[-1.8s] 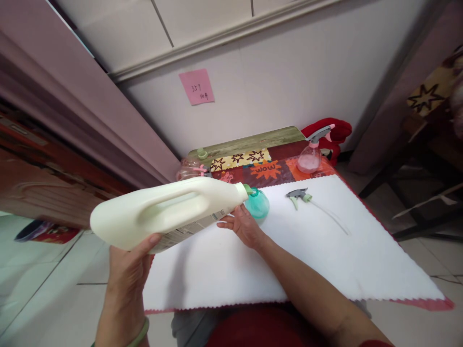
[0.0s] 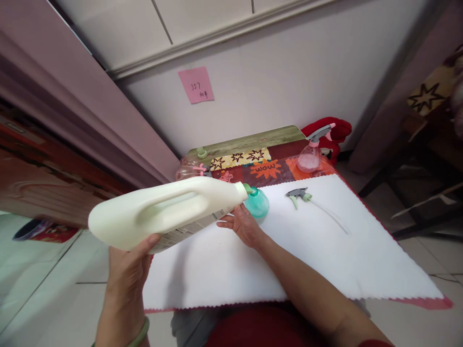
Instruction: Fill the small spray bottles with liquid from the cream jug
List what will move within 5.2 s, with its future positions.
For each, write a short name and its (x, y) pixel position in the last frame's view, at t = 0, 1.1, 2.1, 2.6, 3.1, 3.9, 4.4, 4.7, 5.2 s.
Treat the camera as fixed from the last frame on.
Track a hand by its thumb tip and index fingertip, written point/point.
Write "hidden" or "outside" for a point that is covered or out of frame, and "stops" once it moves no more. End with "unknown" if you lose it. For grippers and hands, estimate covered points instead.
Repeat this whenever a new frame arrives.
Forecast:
cream detergent jug: (171, 212) (175, 214) (190, 204) (177, 206) (181, 202) stops
teal round spray bottle: (258, 203) (258, 203) (258, 203) (258, 203) (258, 203) (260, 198) (243, 208) stops
grey and green spray trigger head with tube: (300, 195) (300, 195) (300, 195) (300, 195) (300, 195) (302, 193) (300, 144) (265, 134) (235, 172)
left hand: (163, 231)/(145, 207) (163, 232)/(149, 212) (176, 234)/(178, 227) (202, 252)/(201, 244) (241, 235)/(228, 216) (272, 212)/(251, 194) (255, 221)/(237, 202) stops
right hand: (235, 205)/(227, 200) (233, 207)/(227, 199) (171, 220)/(189, 193) (175, 220)/(191, 184) (319, 204)/(317, 204) (303, 200)/(307, 194) (287, 155)/(289, 159) (241, 149)/(248, 139) (217, 188)/(224, 173)

